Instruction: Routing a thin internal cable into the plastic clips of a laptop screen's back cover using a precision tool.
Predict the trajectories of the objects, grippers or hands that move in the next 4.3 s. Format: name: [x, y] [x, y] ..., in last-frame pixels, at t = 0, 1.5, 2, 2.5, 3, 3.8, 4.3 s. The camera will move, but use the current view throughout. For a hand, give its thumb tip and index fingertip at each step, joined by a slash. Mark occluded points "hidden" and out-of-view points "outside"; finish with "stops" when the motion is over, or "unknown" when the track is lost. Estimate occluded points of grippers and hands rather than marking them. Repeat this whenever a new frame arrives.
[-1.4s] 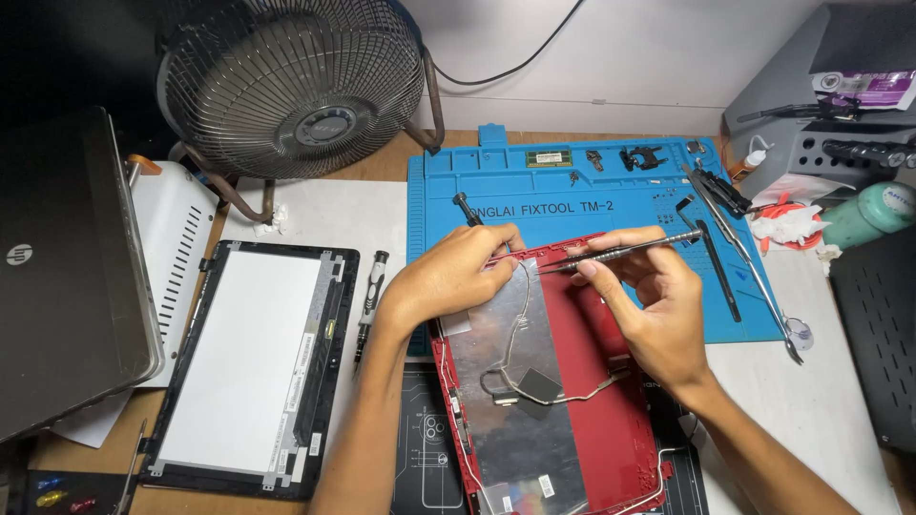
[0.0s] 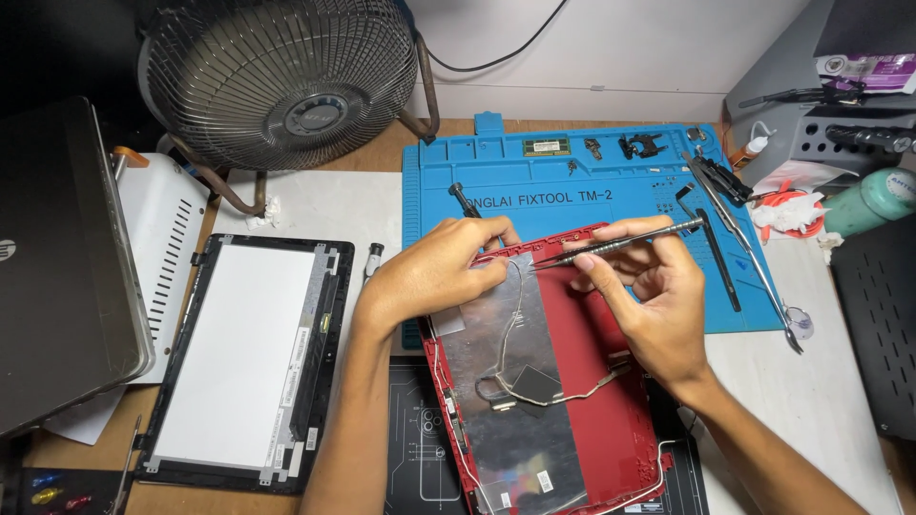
metal precision tweezers: [620, 245] [613, 258] [619, 255] [630, 257] stops
thin silver display cable: [499, 365] [507, 362] [511, 359] [516, 350] stops
left hand: [496, 267]/[507, 268] [505, 261]/[513, 267] [506, 261]/[523, 264] [510, 265]/[524, 263] [524, 252]/[531, 262] [524, 247]/[524, 264] [525, 243]/[522, 264]
right hand: [586, 258]/[599, 236] [576, 269]/[587, 252] [582, 264]/[593, 250] [594, 262]/[610, 251] stops

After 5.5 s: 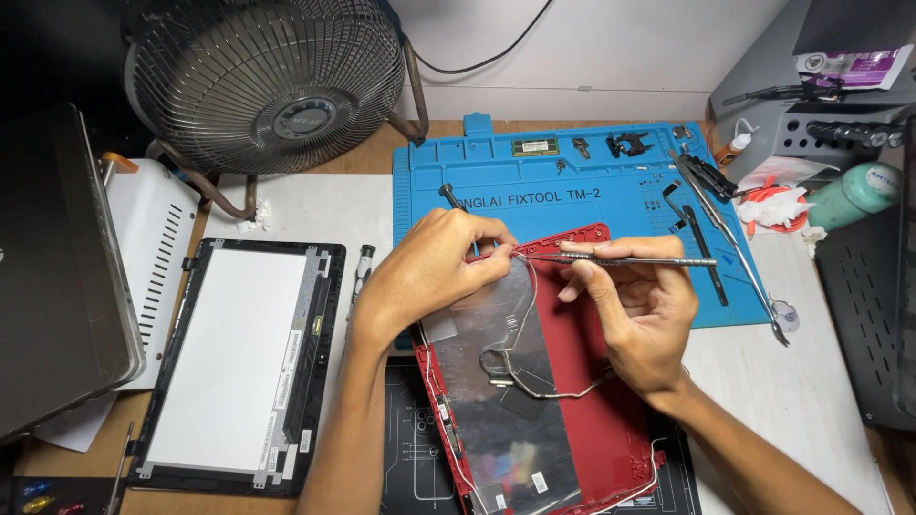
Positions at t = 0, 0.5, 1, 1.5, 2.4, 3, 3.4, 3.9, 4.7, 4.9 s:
metal precision tweezers: [620, 260] [619, 259] [620, 260] [623, 264] [622, 264] [613, 268] [614, 268] [606, 278] [599, 281] [605, 289]
left hand: [509, 249]/[509, 268] [507, 249]/[508, 266] [507, 248]/[510, 265] [505, 250]/[504, 269] [504, 252]/[511, 267] [502, 257]/[497, 270] [498, 252]/[497, 270] [505, 254]/[500, 272] [502, 256]/[486, 272] [496, 261]/[481, 274]
right hand: [582, 263]/[599, 253] [583, 261]/[602, 253] [582, 261]/[601, 253] [583, 264]/[603, 259] [585, 265]/[606, 259] [574, 271]/[593, 264] [574, 272]/[592, 262] [563, 280]/[584, 272] [558, 284]/[578, 273] [556, 288]/[577, 281]

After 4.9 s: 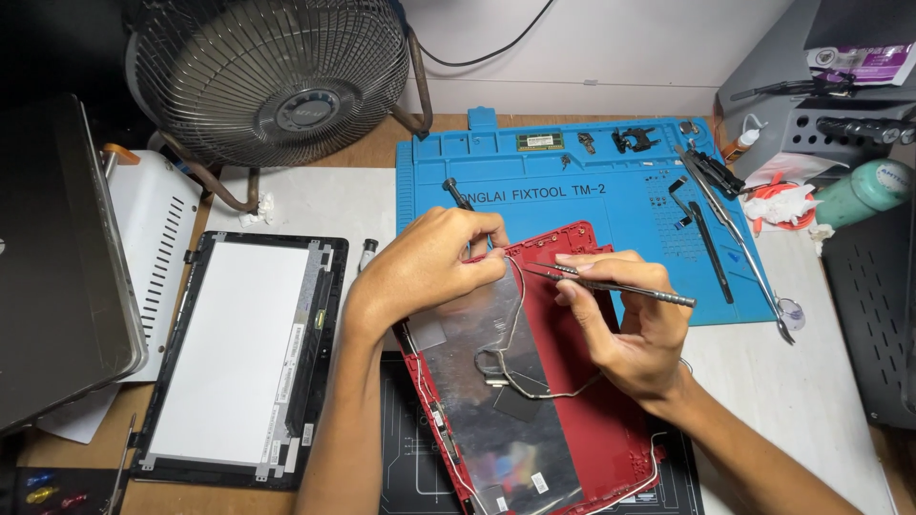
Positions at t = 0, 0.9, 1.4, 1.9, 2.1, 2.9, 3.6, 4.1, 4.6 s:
red laptop screen back cover: [528, 376] [475, 333] [491, 331] [523, 357] [530, 372] [521, 381] stops
metal precision tweezers: [610, 285] [538, 322] [668, 237] [733, 189] [697, 212] [625, 254] [625, 262] stops
thin silver display cable: [501, 352] [456, 312] [530, 269] [577, 231] [586, 252] [550, 262] [545, 261] stops
left hand: [499, 256]/[485, 269] [424, 208]/[429, 221] [434, 212]/[442, 218] [483, 235]/[490, 243] [501, 248]/[506, 256] [497, 257]/[494, 266] stops
right hand: [560, 284]/[582, 277] [502, 336]/[496, 326] [619, 252]/[633, 240] [680, 197]/[684, 187] [636, 226]/[657, 207] [584, 267]/[590, 248] [584, 272]/[594, 253] stops

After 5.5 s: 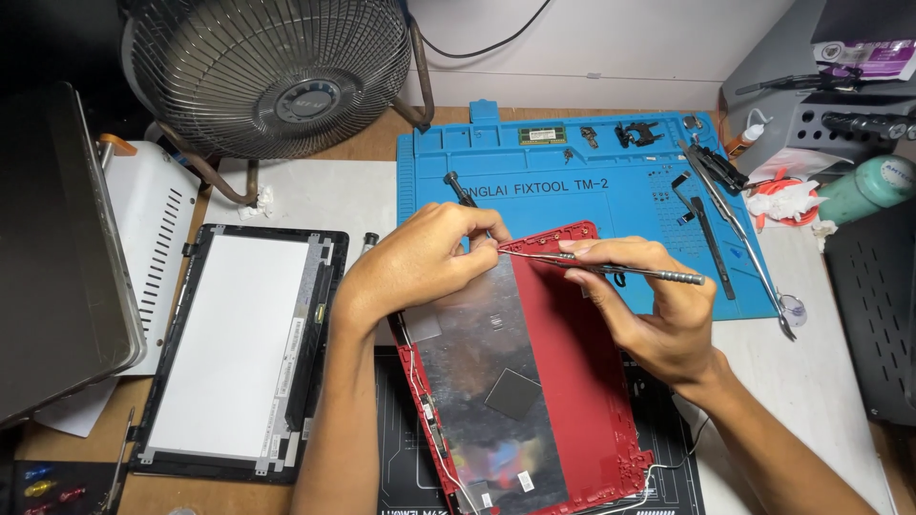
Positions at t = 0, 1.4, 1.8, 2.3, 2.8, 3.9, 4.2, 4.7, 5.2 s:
metal precision tweezers: [607, 267] [618, 274] [617, 272] [614, 270] [606, 273] [622, 276] stops
left hand: [483, 247]/[500, 261] [503, 252]/[522, 257] [498, 249]/[506, 261] [496, 253]/[509, 258] [494, 252]/[498, 261] [502, 256]/[520, 257] [501, 262]/[509, 265] [503, 257]/[505, 266] [515, 249]/[526, 260]

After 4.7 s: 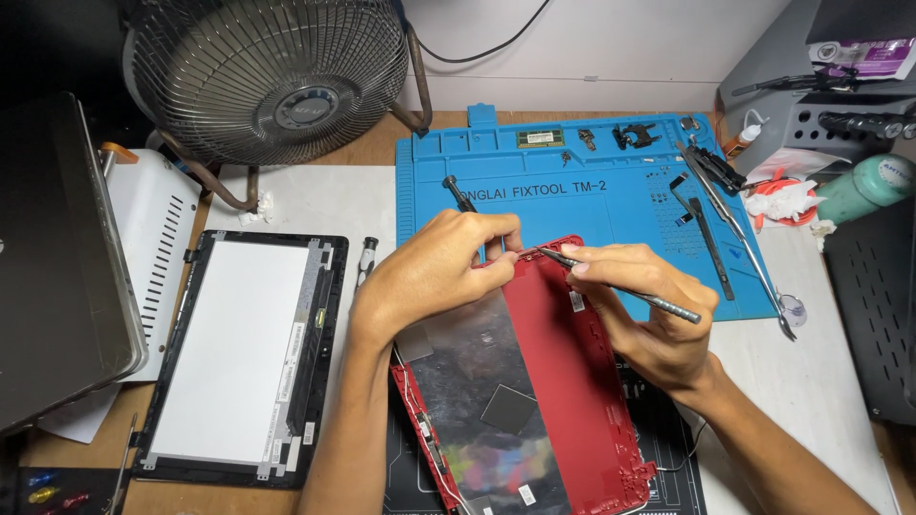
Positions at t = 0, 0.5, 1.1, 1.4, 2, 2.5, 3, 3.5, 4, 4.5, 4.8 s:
left hand: [500, 259]/[502, 268] [512, 252]/[523, 262] [511, 254]/[524, 267] [514, 252]/[521, 266] [504, 253]/[513, 271] [503, 256]/[509, 270] [509, 255]/[515, 271] stops
right hand: [576, 279]/[580, 274] [576, 279]/[579, 273] [574, 280]/[578, 273] [575, 283]/[575, 276] [573, 283]/[573, 276] [570, 283]/[570, 276] [572, 273]/[573, 268] [572, 273]/[575, 264] [579, 270]/[581, 264] [581, 269]/[585, 262] [584, 269]/[596, 258]

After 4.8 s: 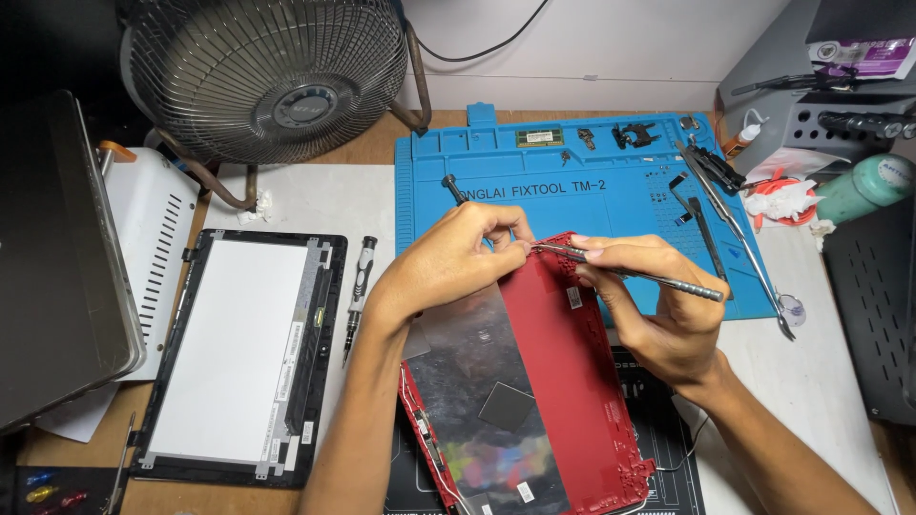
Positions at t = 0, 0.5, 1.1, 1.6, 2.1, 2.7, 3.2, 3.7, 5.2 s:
red laptop screen back cover: [520, 386] [526, 378] [534, 367] [532, 367] [532, 368] [533, 369] [534, 370] [530, 369] [520, 366]
metal precision tweezers: [627, 269] [632, 266] [640, 266] [638, 267] [638, 266] [641, 268] [651, 264] [651, 265] [670, 255]
thin silver display cable: [547, 245] [553, 239] [563, 226] [561, 225] [561, 225] [561, 225] stops
left hand: [512, 250]/[521, 269] [517, 241]/[528, 260] [515, 232]/[527, 249] [520, 228]/[543, 250] [519, 227]/[538, 251] [511, 233]/[521, 250] [522, 228]/[528, 251] [517, 227]/[522, 251] [510, 221]/[527, 242]
right hand: [584, 268]/[596, 257] [589, 268]/[603, 254] [591, 268]/[610, 254] [593, 266]/[608, 253] [593, 266]/[608, 253] [594, 266]/[612, 255] [601, 262]/[623, 249] [600, 262]/[621, 250] [610, 251]/[634, 241]

